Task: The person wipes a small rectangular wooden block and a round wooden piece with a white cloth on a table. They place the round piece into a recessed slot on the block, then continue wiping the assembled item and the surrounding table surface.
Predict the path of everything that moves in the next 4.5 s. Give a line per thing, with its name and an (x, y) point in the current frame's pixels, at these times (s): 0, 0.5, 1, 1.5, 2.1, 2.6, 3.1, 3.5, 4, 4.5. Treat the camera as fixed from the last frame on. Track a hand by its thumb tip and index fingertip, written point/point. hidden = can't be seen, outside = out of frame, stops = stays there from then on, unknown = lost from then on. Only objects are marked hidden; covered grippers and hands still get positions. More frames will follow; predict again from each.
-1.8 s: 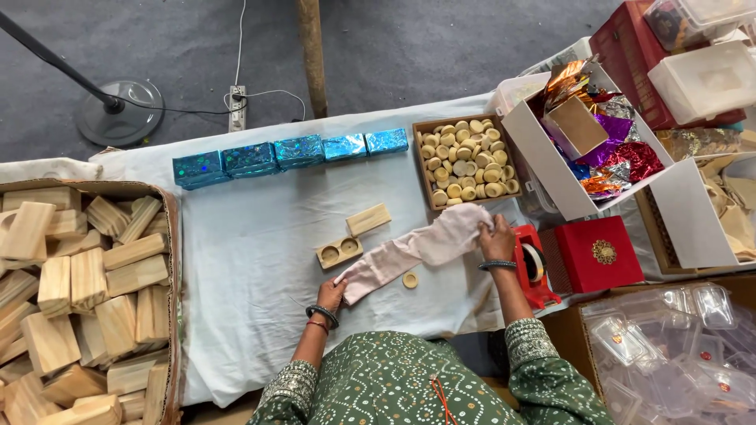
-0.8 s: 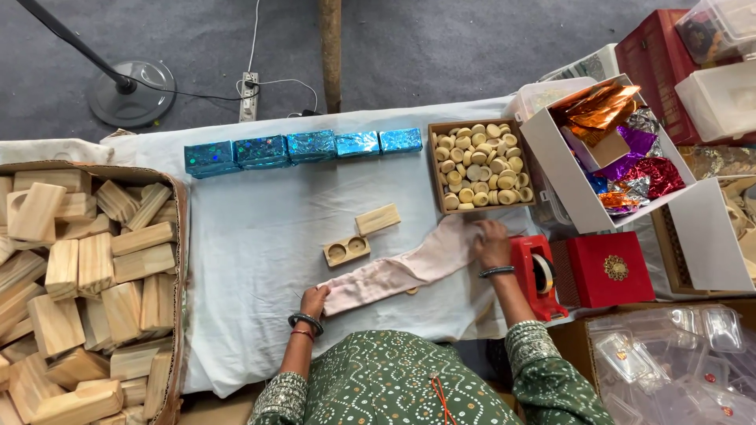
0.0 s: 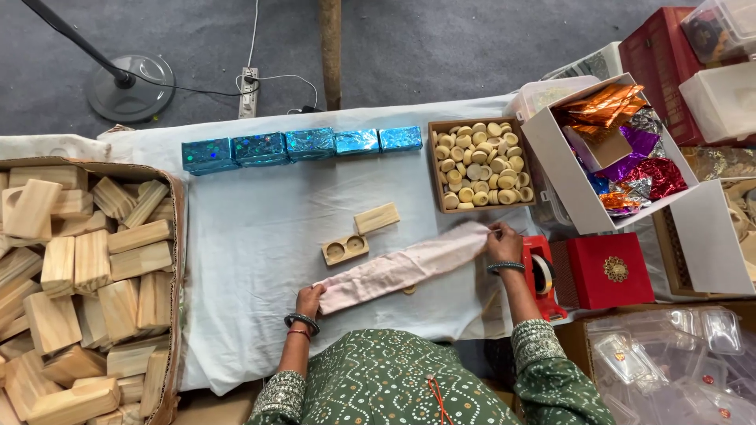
pale pinkish-white cloth: (404, 267) (402, 270) (397, 272) (392, 276) (358, 283) (378, 269) (371, 263) (375, 265) (380, 285) (381, 287)
left hand: (324, 284)/(327, 290) (322, 284)/(325, 290) (322, 286)/(325, 291) (322, 285)/(325, 291) (330, 277)/(324, 293) (350, 286)/(344, 283) (360, 267)/(364, 270) (369, 281)/(366, 273) (370, 286)/(371, 277) (372, 287)/(375, 278)
right hand: (487, 228)/(488, 225) (482, 256)/(482, 237) (458, 258)/(465, 238) (462, 251)/(472, 245) (386, 278)/(389, 267) (413, 259)/(419, 255) (366, 299)/(360, 281) (384, 274)/(387, 260) (384, 262)/(385, 260) (383, 257)/(386, 266)

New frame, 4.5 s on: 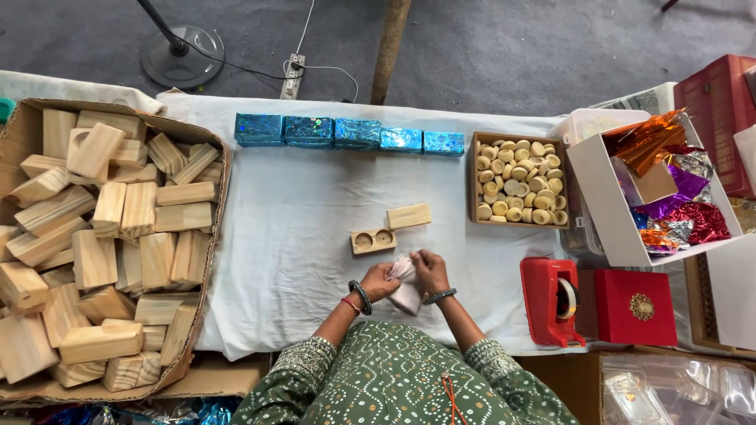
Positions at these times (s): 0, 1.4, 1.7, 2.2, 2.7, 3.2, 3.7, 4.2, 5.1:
pale pinkish-white cloth: (405, 281) (392, 241) (362, 243) (376, 227) (379, 214) (392, 233) (383, 231) (395, 242) (393, 240)
wooden two-recess box with swivel lid: (379, 238) (379, 238) (378, 236) (366, 229) (367, 242) (369, 236) (369, 248) (361, 239) (366, 232)
left hand: (398, 280)/(401, 272) (356, 260)/(352, 249) (346, 257)/(345, 251) (355, 233)/(356, 211) (354, 210)/(378, 225) (362, 220)/(369, 200) (356, 227)/(379, 229) (347, 221)/(363, 214) (349, 212)/(372, 213)
right hand: (412, 253)/(413, 262) (399, 252)/(395, 232) (367, 252)/(361, 242) (364, 225)/(364, 224) (381, 226)/(368, 216) (390, 226)/(388, 217) (376, 239)/(377, 223) (401, 233)/(393, 221) (396, 240)/(393, 226)

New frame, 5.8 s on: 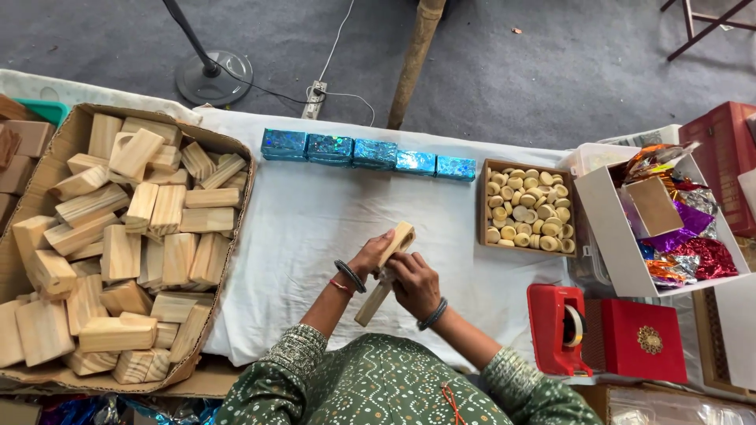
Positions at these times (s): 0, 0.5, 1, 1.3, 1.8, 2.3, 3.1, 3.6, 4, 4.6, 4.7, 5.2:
pale pinkish-white cloth: (390, 273) (401, 255) (409, 267) (411, 258) (395, 267) (389, 279) (387, 262) (427, 260) (415, 273) (403, 266) (401, 270) (398, 260)
wooden two-recess box with swivel lid: (393, 249) (388, 261) (399, 251) (383, 257) (388, 257) (379, 264) (389, 248) (390, 265) (391, 279) (382, 262) (382, 267) (380, 270)
left hand: (391, 229)/(405, 235) (385, 232)/(401, 245) (387, 245)/(393, 224) (370, 236)/(392, 235) (376, 246)/(390, 232) (379, 238)/(391, 258) (368, 233)/(388, 228) (381, 242)/(402, 253) (384, 256)/(402, 257) (368, 238)/(380, 231) (363, 238)/(375, 230) (388, 239)/(384, 229)
right hand: (393, 274)/(387, 262) (396, 279)/(386, 264) (399, 262)/(400, 253) (412, 265)/(408, 247) (399, 272)/(397, 254) (395, 284)/(388, 271) (392, 278)/(383, 256) (431, 256)/(425, 241) (414, 261)/(403, 257) (392, 262)/(394, 249) (390, 269)/(392, 259) (391, 258)/(388, 254)

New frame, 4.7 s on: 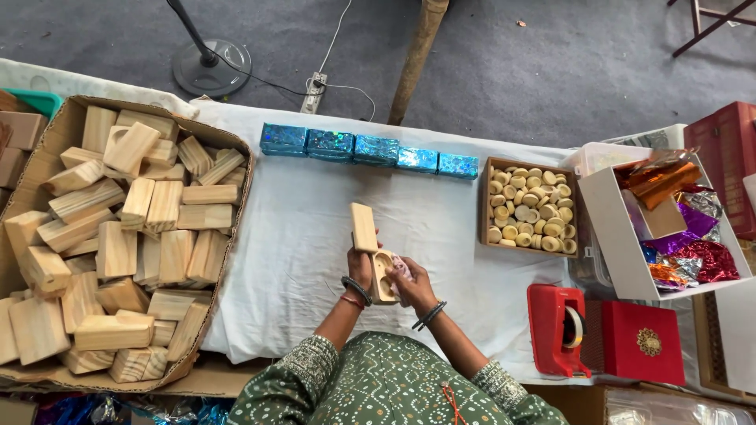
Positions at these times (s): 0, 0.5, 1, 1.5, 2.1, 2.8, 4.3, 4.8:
pale pinkish-white cloth: (402, 270) (398, 261) (397, 271) (394, 287) (394, 294) (417, 270) (405, 252) (443, 255)
wooden two-recess box with swivel lid: (382, 267) (381, 270) (377, 248) (390, 244) (380, 253) (383, 246) (391, 244) (404, 262)
left hand: (363, 238)/(374, 230) (388, 240)/(384, 229) (368, 227)/(361, 215) (409, 242)/(404, 225) (379, 223)/(386, 233) (359, 231)/(367, 228) (376, 243)/(381, 245) (391, 254)/(389, 244)
right hand: (390, 270)/(392, 259) (391, 258)/(388, 254) (399, 274)/(400, 254) (390, 298)/(386, 288) (396, 284)/(392, 277) (416, 261)/(421, 247) (403, 263)/(400, 245) (450, 250)/(450, 237)

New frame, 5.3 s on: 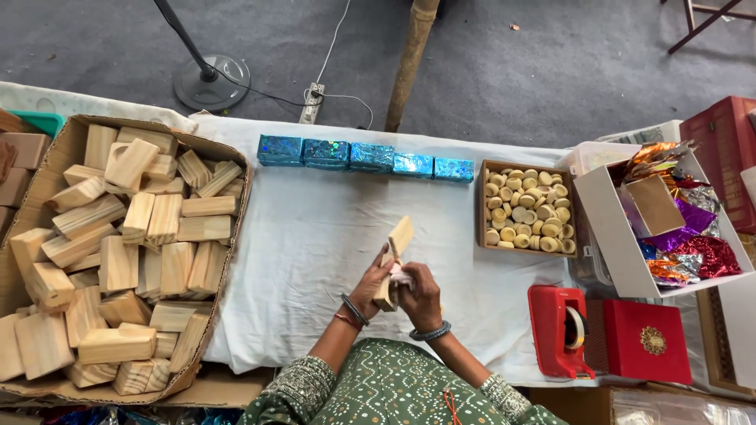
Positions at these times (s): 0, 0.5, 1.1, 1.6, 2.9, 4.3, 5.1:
pale pinkish-white cloth: (400, 279) (406, 270) (414, 260) (413, 262) (404, 291) (392, 277) (427, 273)
wooden two-recess box with swivel lid: (389, 279) (391, 269) (398, 278) (394, 272) (390, 253) (383, 271) (389, 266)
left hand: (390, 259)/(392, 243) (399, 268)/(390, 241) (389, 267)/(407, 275) (386, 257)/(398, 266) (383, 255)/(383, 230) (376, 252)/(399, 261) (394, 254)/(393, 257)
right hand: (401, 283)/(400, 267) (399, 267)/(406, 261) (412, 253)/(413, 243) (408, 258)/(404, 251) (404, 270)/(405, 269) (394, 268)/(396, 260) (430, 264)/(432, 257)

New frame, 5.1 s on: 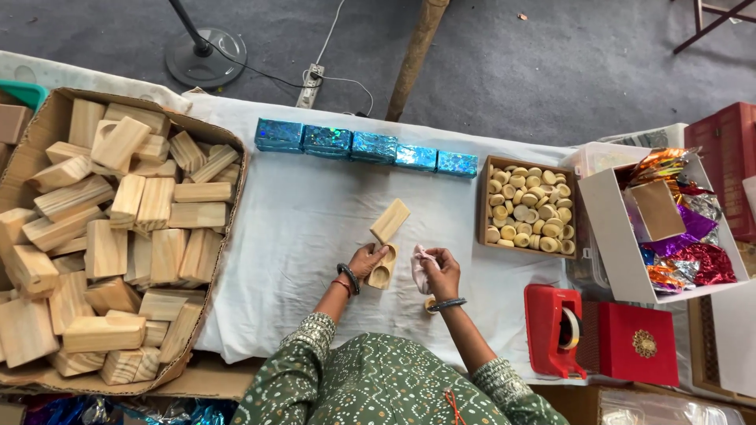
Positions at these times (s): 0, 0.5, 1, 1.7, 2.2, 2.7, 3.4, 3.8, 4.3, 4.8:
pale pinkish-white cloth: (421, 268) (388, 242) (379, 266) (381, 259) (398, 215) (385, 227) (388, 261) (378, 247) (385, 249) (393, 245)
left hand: (388, 247)/(387, 249) (376, 282)/(358, 254) (373, 277)/(359, 246) (377, 273)/(363, 248) (377, 281)/(363, 256) (377, 283)/(361, 254) (377, 281)/(364, 253) stops
right hand: (425, 259)/(426, 252) (392, 245)/(395, 237) (386, 280)/(376, 266) (392, 264)/(379, 256) (398, 225)/(386, 213) (384, 229)/(373, 217) (397, 268)/(383, 262) (375, 251)/(377, 241) (380, 268)/(374, 247) (397, 255)/(393, 241)

